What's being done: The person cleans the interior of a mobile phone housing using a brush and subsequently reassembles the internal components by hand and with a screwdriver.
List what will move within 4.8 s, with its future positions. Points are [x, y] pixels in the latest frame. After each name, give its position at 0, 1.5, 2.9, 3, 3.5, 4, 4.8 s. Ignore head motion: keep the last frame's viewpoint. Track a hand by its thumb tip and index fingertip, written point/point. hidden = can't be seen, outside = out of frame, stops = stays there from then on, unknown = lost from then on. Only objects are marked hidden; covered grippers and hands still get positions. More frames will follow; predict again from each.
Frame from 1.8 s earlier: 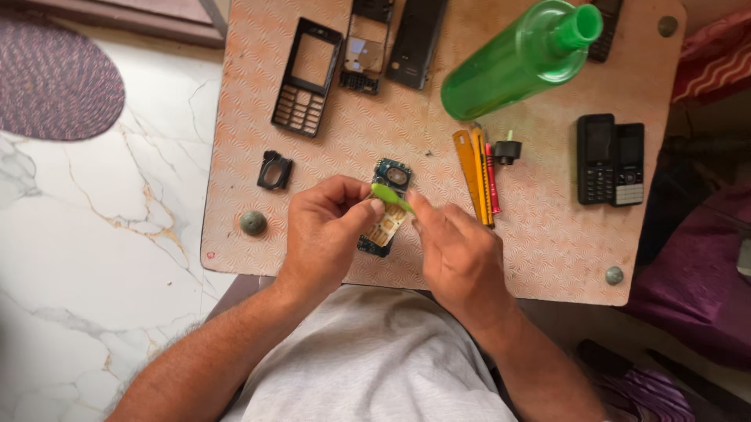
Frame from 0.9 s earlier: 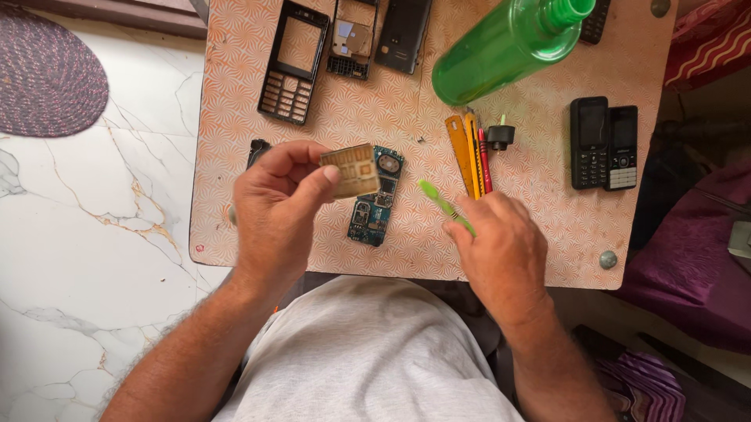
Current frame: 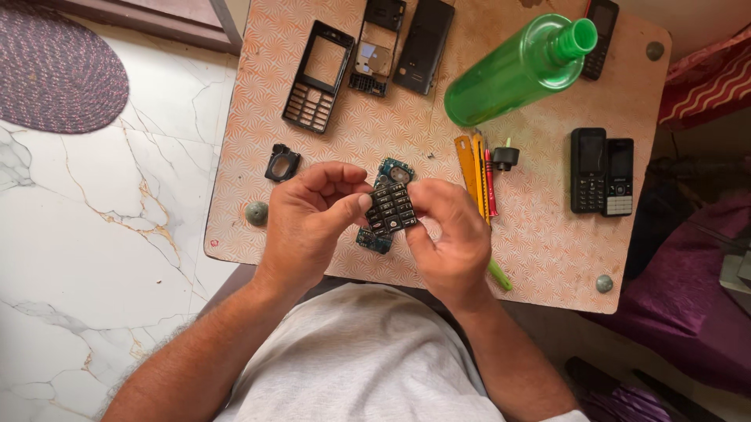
green toothbrush: [483, 258] hidden [482, 220] [471, 230] [483, 224] [457, 222] [391, 240]
black rubber keypad with beige back: [391, 207] [390, 152] [343, 138] stops
black phone front housing frame: [318, 77] [330, 61] [353, 142] [356, 145] [382, 165] [381, 162] [364, 163]
left hand: [364, 198]/[363, 175] [352, 93]/[305, 39] [303, 111]/[390, 129] [305, 116]/[394, 126] [333, 146]/[412, 145] [341, 150]/[415, 139] [308, 149]/[394, 137]
right hand: [413, 218]/[416, 190] [391, 161]/[402, 117] [482, 234]/[482, 223] [472, 244]/[468, 230] [438, 239]/[446, 220] [448, 238]/[447, 213] [389, 255]/[392, 230]

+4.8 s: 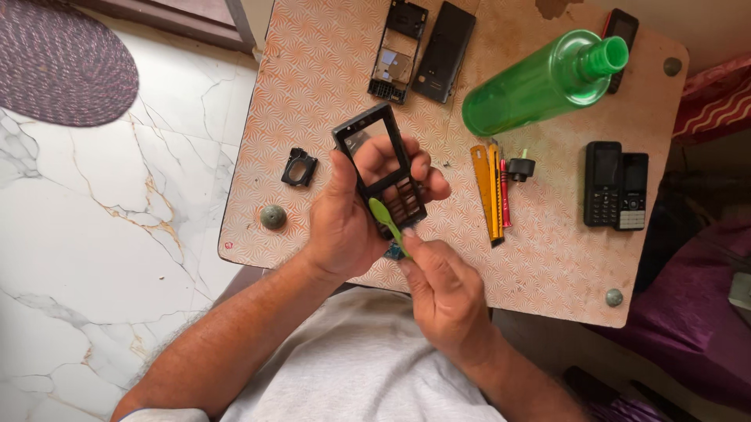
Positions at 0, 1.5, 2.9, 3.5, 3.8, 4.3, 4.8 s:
green toothbrush: [405, 247] [437, 268] [451, 230] [512, 263] [485, 249] [422, 226] [397, 260]
black phone front housing frame: [380, 170] [371, 192] [397, 262] [435, 300] [418, 273] [369, 216] [348, 181]
left hand: [325, 155]/[410, 145] [316, 144]/[410, 138] [380, 187]/[438, 237] [445, 238]/[462, 305] [426, 227]/[445, 270] [346, 154]/[410, 173] [314, 140]/[377, 109]
right hand: [401, 263]/[406, 238] [455, 299]/[452, 271] [485, 227]/[463, 227] [536, 264]/[517, 254] [529, 262]/[508, 250] [452, 226]/[432, 221] [411, 274]/[402, 252]

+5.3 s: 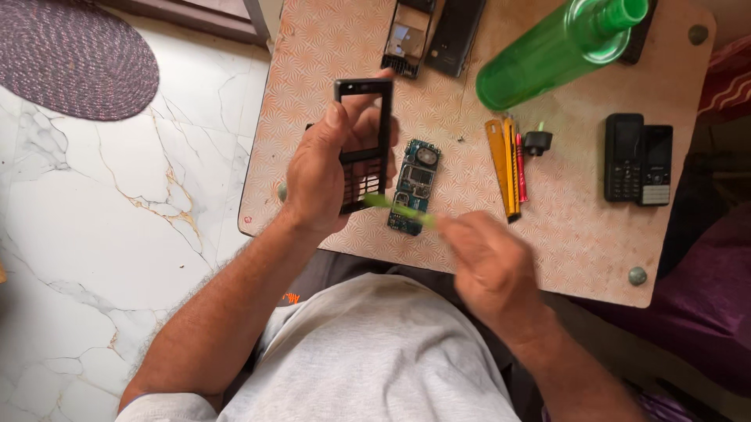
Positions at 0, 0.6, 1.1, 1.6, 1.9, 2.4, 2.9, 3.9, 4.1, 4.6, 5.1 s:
green toothbrush: [427, 219] [439, 200] [454, 203] [450, 200] [464, 199] [436, 203] [428, 216] [426, 204] [413, 216] [415, 197] [421, 187]
black phone front housing frame: [363, 147] [379, 152] [384, 166] [413, 176] [402, 163] [395, 139] [372, 129] [370, 120] [373, 117] [361, 117] [361, 129]
left hand: [331, 110]/[388, 71] [355, 103]/[407, 100] [375, 112]/[405, 130] [438, 143]/[442, 175] [407, 122]/[442, 135] [358, 102]/[421, 78] [325, 90]/[394, 66] [322, 83]/[394, 56] [324, 85]/[396, 57] [313, 89]/[389, 61] [316, 97]/[379, 66]
right hand: [443, 234]/[436, 218] [462, 214]/[452, 200] [486, 207]/[470, 199] [487, 193]/[467, 195] [495, 205]/[482, 196] [450, 219]/[448, 198] [439, 241]/[440, 220] [440, 220]/[435, 199] [416, 235]/[409, 208] [426, 217]/[421, 196] [438, 207]/[434, 181]

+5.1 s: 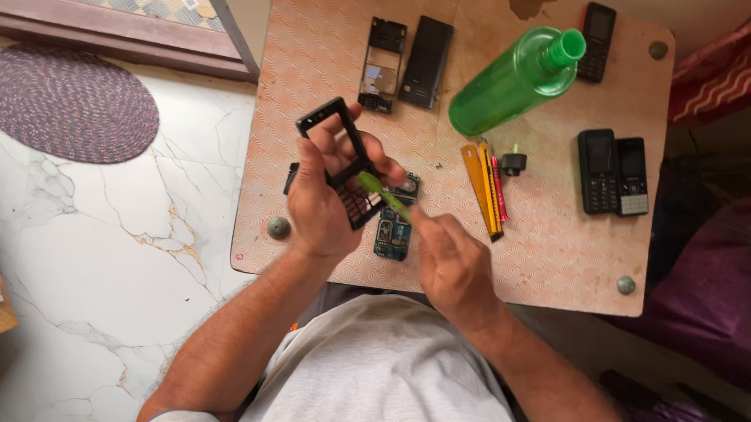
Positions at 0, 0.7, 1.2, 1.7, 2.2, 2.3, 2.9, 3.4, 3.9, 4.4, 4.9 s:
green toothbrush: [405, 212] [408, 218] [411, 234] [402, 243] [390, 234] [383, 243] [409, 220] [409, 218] [396, 205] [399, 207] [398, 201]
black phone front housing frame: [341, 164] [342, 165] [342, 161] [372, 170] [378, 169] [380, 167] [370, 166] [373, 186] [369, 233] [366, 241] [373, 227]
left hand: [295, 141]/[356, 105] [299, 140]/[353, 112] [297, 135]/[360, 108] [330, 134]/[398, 117] [331, 133]/[397, 93] [337, 138]/[387, 87] [327, 130]/[377, 91] [343, 131]/[398, 117] [367, 145]/[426, 207] [379, 159]/[415, 229] [380, 146]/[423, 214]
right hand: [423, 231]/[416, 206] [426, 238]/[418, 216] [424, 250]/[419, 225] [421, 262]/[412, 238] [406, 263]/[402, 236] [397, 273]/[389, 248] [425, 234]/[415, 212] [424, 224]/[410, 218] [416, 201]/[399, 208] [403, 201]/[397, 207] [420, 197]/[398, 199]

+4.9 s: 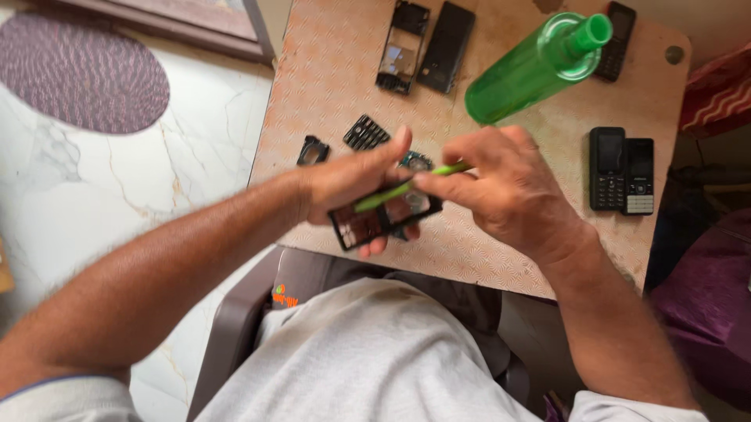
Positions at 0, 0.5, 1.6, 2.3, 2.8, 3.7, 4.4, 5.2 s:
green toothbrush: [415, 184] [398, 204] [415, 219] [442, 200] [445, 205] [419, 227] [390, 228] [360, 242]
black phone front housing frame: [386, 211] [381, 168] [381, 198] [382, 198] [387, 203] [354, 173] [359, 151] [328, 131]
left hand: [401, 127]/[437, 202] [391, 102]/[428, 136] [414, 146]/[438, 175] [412, 148]/[438, 182] [414, 150]/[437, 178] [358, 110]/[404, 140] [322, 102]/[390, 106] [268, 99]/[356, 77]
right hand: [438, 181]/[416, 181] [441, 225]/[404, 201] [431, 220]/[415, 219] [481, 202]/[450, 204] [488, 200]/[454, 212] [460, 231]/[415, 224] [404, 259]/[399, 225] [375, 273]/[367, 242]

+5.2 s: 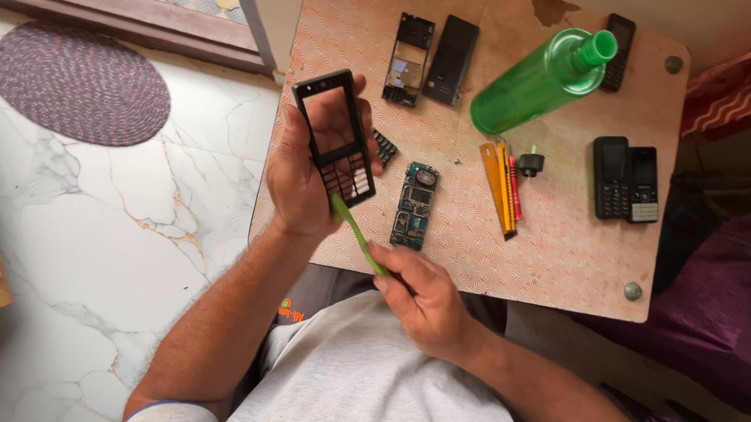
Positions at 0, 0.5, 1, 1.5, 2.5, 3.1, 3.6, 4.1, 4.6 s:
green toothbrush: [365, 249] [374, 228] [416, 217] [416, 221] [412, 224] [456, 196] [468, 211] [480, 226] [480, 226]
black rubber keypad with beige back: [380, 148] [380, 148] [380, 148] [380, 148] [380, 148] [380, 148] [370, 149] [403, 166] [395, 188]
black phone front housing frame: [334, 141] [352, 149] [353, 141] [354, 145] [318, 138] [260, 136] [254, 144] [329, 171] [369, 168]
left hand: [279, 111]/[362, 89] [298, 108]/[374, 88] [302, 102]/[380, 92] [303, 110]/[377, 91] [264, 105]/[336, 84] [213, 111]/[273, 80] [200, 120]/[261, 88] [288, 147]/[341, 119] [336, 151]/[378, 120]
right hand: [380, 279]/[372, 249] [390, 256]/[381, 232] [429, 241]/[418, 214] [435, 246]/[414, 221] [429, 260]/[420, 227] [436, 199]/[440, 177] [372, 172]/[389, 138] [421, 179]/[422, 152] [401, 210]/[396, 201]

